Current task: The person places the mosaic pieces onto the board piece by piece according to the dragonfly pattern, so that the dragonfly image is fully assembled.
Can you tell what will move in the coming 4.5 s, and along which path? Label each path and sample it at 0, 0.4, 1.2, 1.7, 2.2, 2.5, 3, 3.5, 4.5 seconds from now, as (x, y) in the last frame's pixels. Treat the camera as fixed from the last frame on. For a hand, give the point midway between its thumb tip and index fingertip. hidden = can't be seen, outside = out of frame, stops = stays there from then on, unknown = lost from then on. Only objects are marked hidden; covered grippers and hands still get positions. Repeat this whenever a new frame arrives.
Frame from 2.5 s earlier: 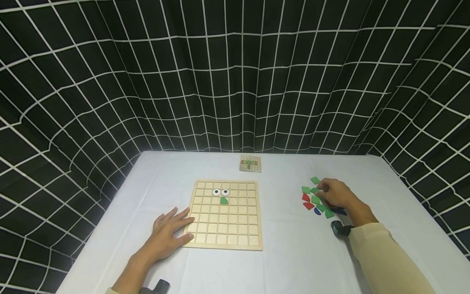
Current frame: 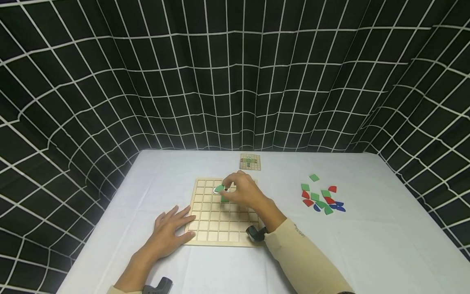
green quarter-circle tile: (219, 189) (216, 193) (217, 198) stops
right hand: (226, 191) (222, 195) (223, 199) (222, 199) (226, 190) (240, 184) (278, 185) (318, 189) (331, 204)

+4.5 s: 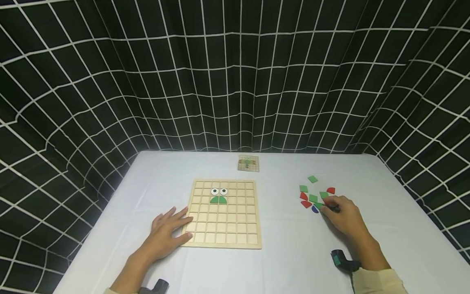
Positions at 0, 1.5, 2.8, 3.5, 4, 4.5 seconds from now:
green quarter-circle tile: hidden (329, 213) (311, 203) (269, 197) (240, 195) (225, 198)
right hand: (329, 205) (331, 214) (310, 203) (270, 199) (241, 198) (225, 199)

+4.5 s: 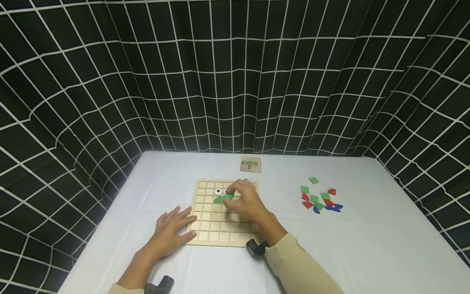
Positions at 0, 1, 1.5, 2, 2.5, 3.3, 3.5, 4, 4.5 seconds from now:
green quarter-circle tile: (229, 197) (228, 207) stops
right hand: (230, 198) (228, 207) (233, 206) (233, 204) (232, 203) (274, 188) (294, 186) (328, 190) (328, 202)

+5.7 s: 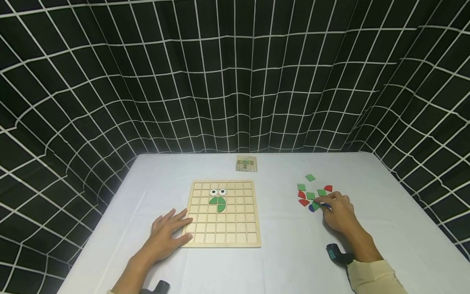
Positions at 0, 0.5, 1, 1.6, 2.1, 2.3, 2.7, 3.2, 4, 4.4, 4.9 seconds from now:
green quarter-circle tile: (316, 206) (313, 206) (313, 206) (311, 197) (294, 194) (278, 194) (250, 196) (224, 195) (212, 202) (212, 204) (212, 207)
right hand: (325, 205) (319, 208) (321, 209) (320, 200) (302, 199) (286, 198) (258, 199) (231, 198) (217, 203) (217, 207) (217, 209)

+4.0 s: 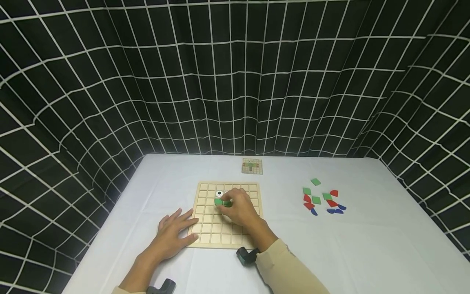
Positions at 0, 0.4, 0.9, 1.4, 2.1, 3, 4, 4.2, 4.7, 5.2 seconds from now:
right hand: (223, 204) (223, 208) (224, 209) (230, 207) (241, 190) (309, 170) (314, 189) stops

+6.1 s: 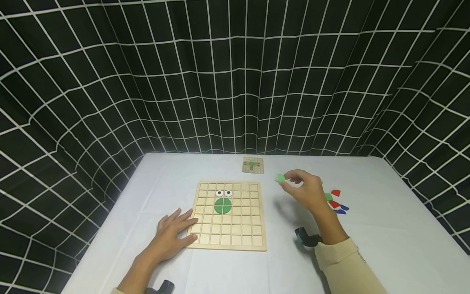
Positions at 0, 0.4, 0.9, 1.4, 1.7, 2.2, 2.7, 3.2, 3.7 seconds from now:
green square tile: (280, 178) (254, 181) (228, 184) (213, 190) (210, 194) (210, 199) stops
right hand: (287, 180) (262, 183) (236, 187) (219, 191) (216, 195) (216, 199) (215, 202) (217, 191) (240, 180)

